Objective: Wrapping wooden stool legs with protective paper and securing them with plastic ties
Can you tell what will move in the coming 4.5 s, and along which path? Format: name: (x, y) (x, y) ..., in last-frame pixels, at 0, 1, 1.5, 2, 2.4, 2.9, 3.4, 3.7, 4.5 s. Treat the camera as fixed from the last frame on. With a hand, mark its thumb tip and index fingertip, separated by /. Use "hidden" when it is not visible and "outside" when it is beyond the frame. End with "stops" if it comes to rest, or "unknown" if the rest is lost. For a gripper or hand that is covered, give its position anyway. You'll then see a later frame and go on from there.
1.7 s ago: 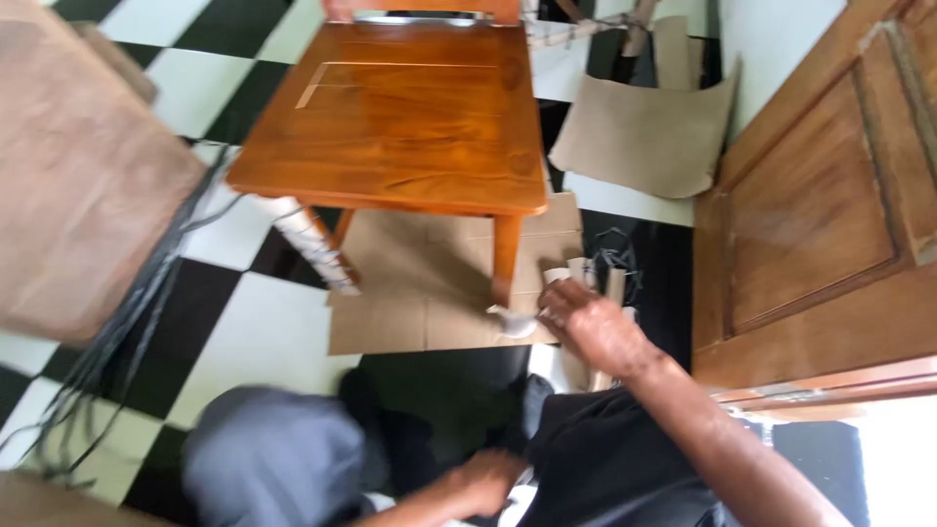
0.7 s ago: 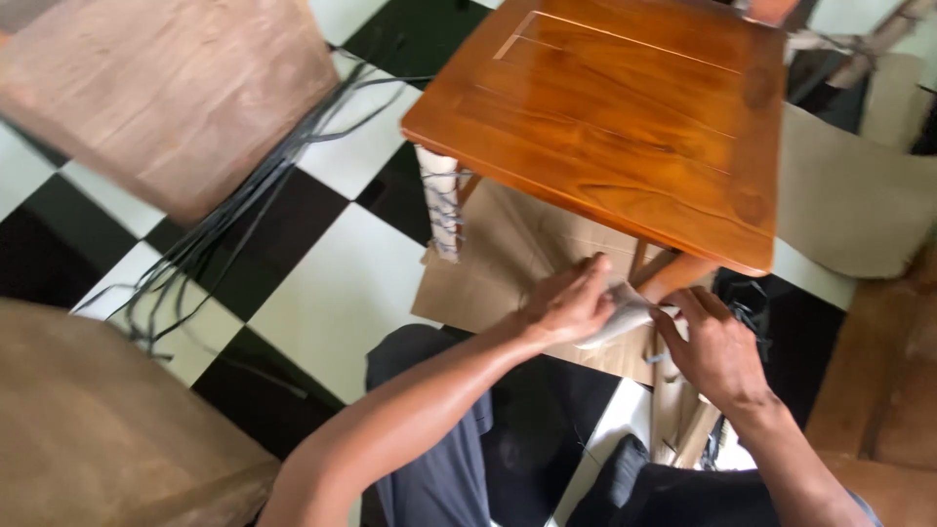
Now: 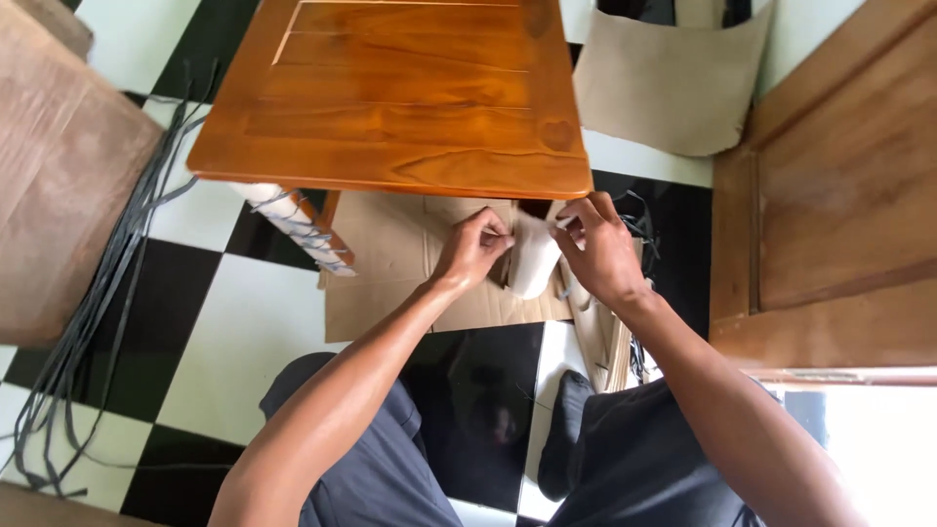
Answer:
white corrugated paper sheet: (533, 255) (518, 242) (518, 246) (519, 252) (516, 254) (516, 248) (521, 246) (533, 239) (531, 230)
left hand: (516, 247)/(507, 236) (508, 234)/(495, 212) (514, 234)/(499, 211) (512, 246)/(492, 210) (502, 239)/(496, 216) (509, 237)/(491, 209) (524, 239)/(494, 211) (528, 233)/(497, 207) (528, 223)/(493, 195)
right hand: (557, 234)/(565, 220) (546, 243)/(571, 206) (527, 242)/(557, 207) (535, 241)/(565, 214) (530, 231)/(562, 197) (537, 217)/(564, 186) (625, 233)/(634, 227) (608, 251)/(606, 252) (597, 245)/(601, 235)

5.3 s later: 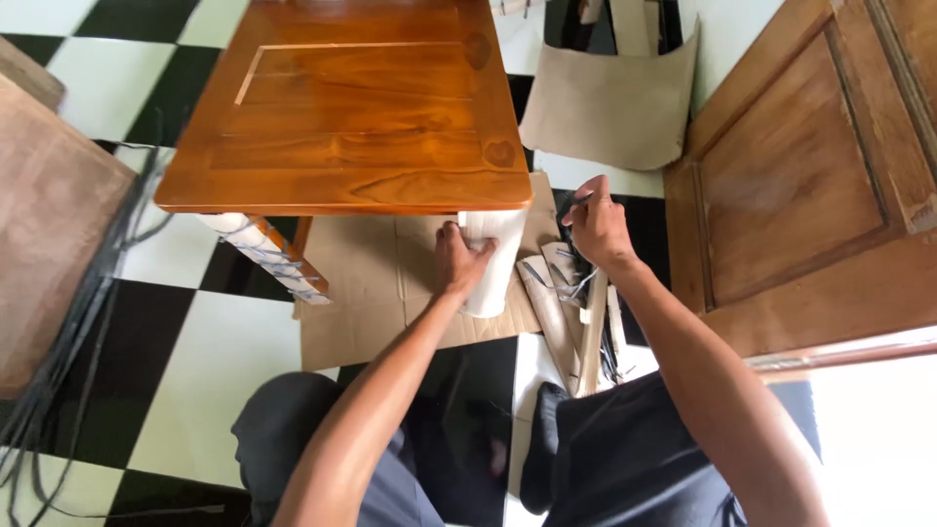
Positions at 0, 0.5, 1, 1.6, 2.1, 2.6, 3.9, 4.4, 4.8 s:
dark plastic tie: (577, 203) (503, 240) (508, 242) (506, 234) (500, 235) (500, 240) (500, 249) (499, 250) (489, 242)
left hand: (493, 244)/(463, 235) (484, 238)/(470, 229) (473, 239)/(469, 233) (470, 223)/(468, 222) (478, 221)/(476, 217) (472, 225)/(470, 223) (493, 261)/(498, 255) (489, 257)/(493, 256) (481, 260)/(486, 254)
right hand: (572, 214)/(577, 195) (486, 243)/(506, 225) (480, 240)/(505, 227) (471, 239)/(497, 224) (467, 241)/(498, 227) (467, 243)/(497, 231) (500, 252)/(524, 246) (516, 247)/(507, 241) (508, 245)/(494, 232)

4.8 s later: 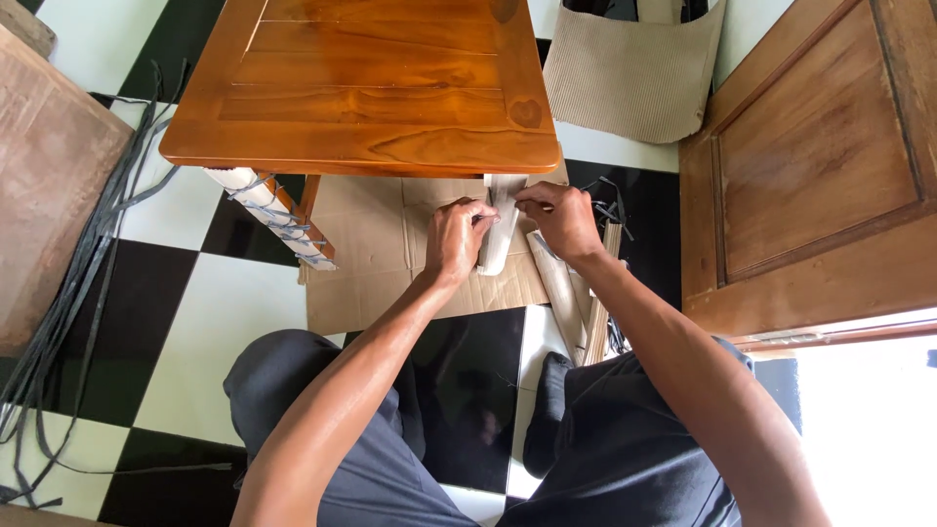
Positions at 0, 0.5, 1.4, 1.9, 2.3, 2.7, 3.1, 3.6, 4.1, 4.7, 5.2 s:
dark plastic tie: (505, 206) (503, 196) (508, 186) stops
left hand: (495, 224)/(501, 218) (506, 221)/(508, 213) (496, 189)/(510, 179) (490, 208)/(499, 174) (498, 190)/(499, 198) (509, 193)/(504, 206) (496, 192)/(497, 198) (487, 180)/(485, 183) stops
right hand: (524, 210)/(511, 196) (512, 198)/(508, 195) (509, 189)/(506, 195) (509, 200)/(510, 195) (512, 199)/(512, 197) (507, 202)/(510, 204) (497, 206)/(500, 202) (516, 203)/(518, 208) (512, 195)/(511, 205) (511, 196)/(504, 207) (524, 201)/(510, 203)

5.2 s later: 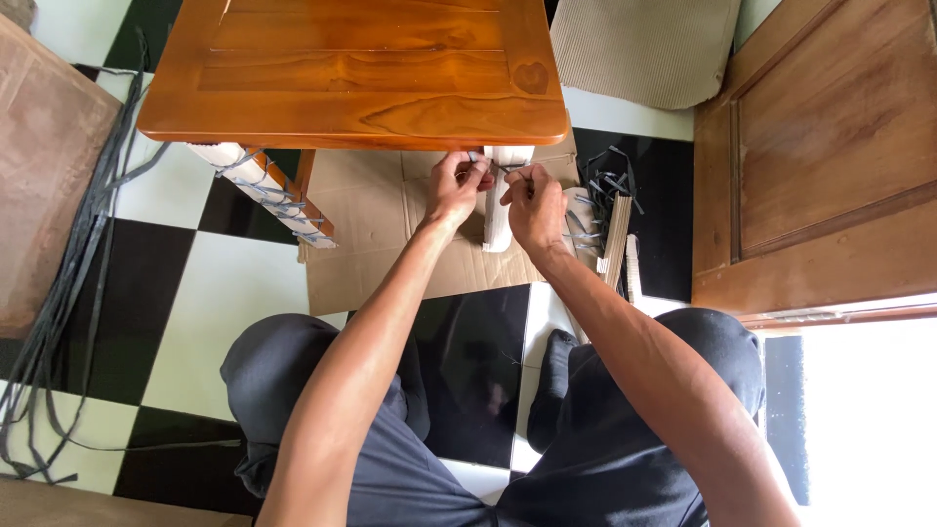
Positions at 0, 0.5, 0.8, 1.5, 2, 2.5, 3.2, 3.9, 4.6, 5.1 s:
left hand: (479, 159)/(476, 157) (489, 171)/(494, 167) (491, 170)/(489, 170) (494, 169)/(490, 168) (494, 170)/(491, 184) (495, 169)/(492, 183) (495, 178)/(490, 170) (490, 174)/(491, 171) (493, 162)/(490, 154) (504, 183)/(488, 173)
right hand: (519, 181)/(505, 184) (508, 182)/(501, 185) (502, 185)/(494, 187) (495, 192)/(488, 193) (487, 192)/(482, 196) (507, 180)/(501, 184) (507, 176)/(500, 176) (505, 173)/(498, 173) (549, 180)/(534, 188) (553, 259)/(548, 268)

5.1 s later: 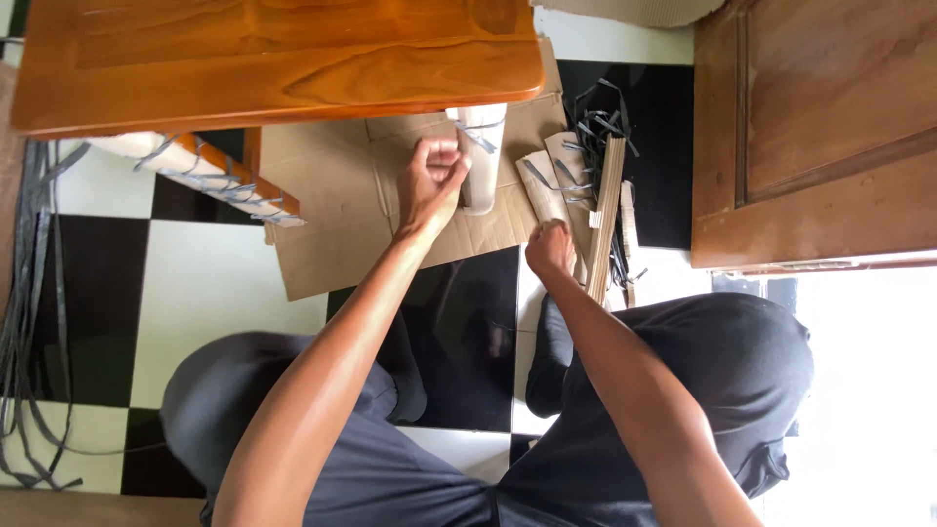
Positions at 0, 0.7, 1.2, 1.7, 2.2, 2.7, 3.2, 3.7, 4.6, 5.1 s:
dark plastic tie: (537, 174) (546, 160) (499, 127) (470, 137) (430, 149) (464, 207) (456, 211) (451, 195) (444, 189) (459, 180)
left hand: (472, 153)/(454, 141) (453, 176)/(451, 164) (451, 147)/(456, 141) (448, 139)/(447, 135) (426, 163)/(432, 168) (445, 195)/(453, 202) (478, 202)/(483, 210) (460, 177)/(473, 167) (464, 158)/(467, 167) (437, 145)/(439, 153)
right hand: (540, 226)/(536, 236) (548, 188)/(545, 179) (523, 94)/(530, 85) (511, 104)/(521, 106) (506, 165)/(495, 159) (489, 179)/(481, 170) (472, 183)/(465, 177) (470, 187)/(466, 183) (465, 180)/(468, 186) (506, 176)/(504, 184)

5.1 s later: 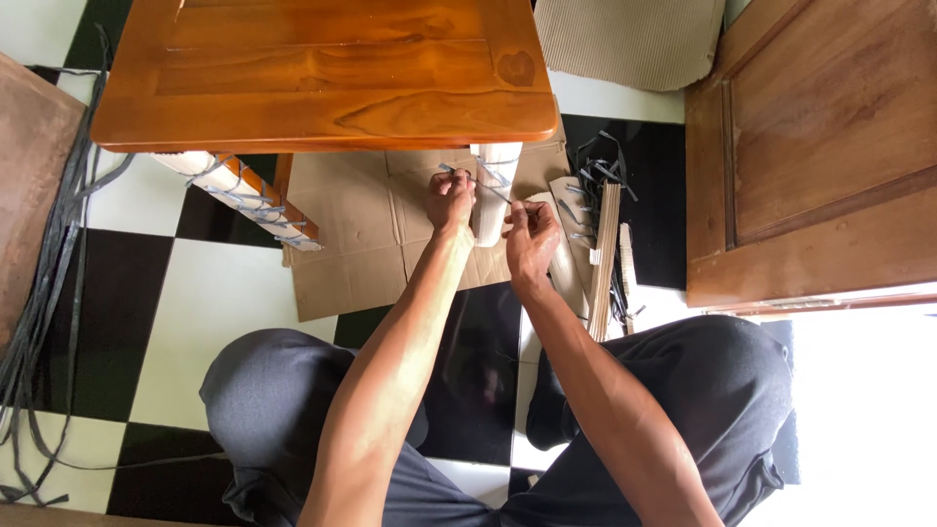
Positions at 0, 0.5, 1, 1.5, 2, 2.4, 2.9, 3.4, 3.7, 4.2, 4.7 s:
left hand: (458, 170)/(459, 177) (463, 172)/(462, 179) (453, 171)/(452, 178) (470, 183)/(463, 180) (480, 194)/(479, 191) (489, 194)/(485, 192) (489, 195)/(488, 193) (486, 198)/(485, 195) stops
right hand: (522, 198)/(520, 205) (498, 196)/(490, 202) (504, 202)/(493, 210) (497, 199)/(491, 205) (498, 201)/(490, 206) (482, 209)/(477, 218) (503, 196)/(503, 201) (501, 202)/(494, 201) (496, 197)/(501, 201) (491, 200)/(488, 195) (489, 203)/(491, 203)

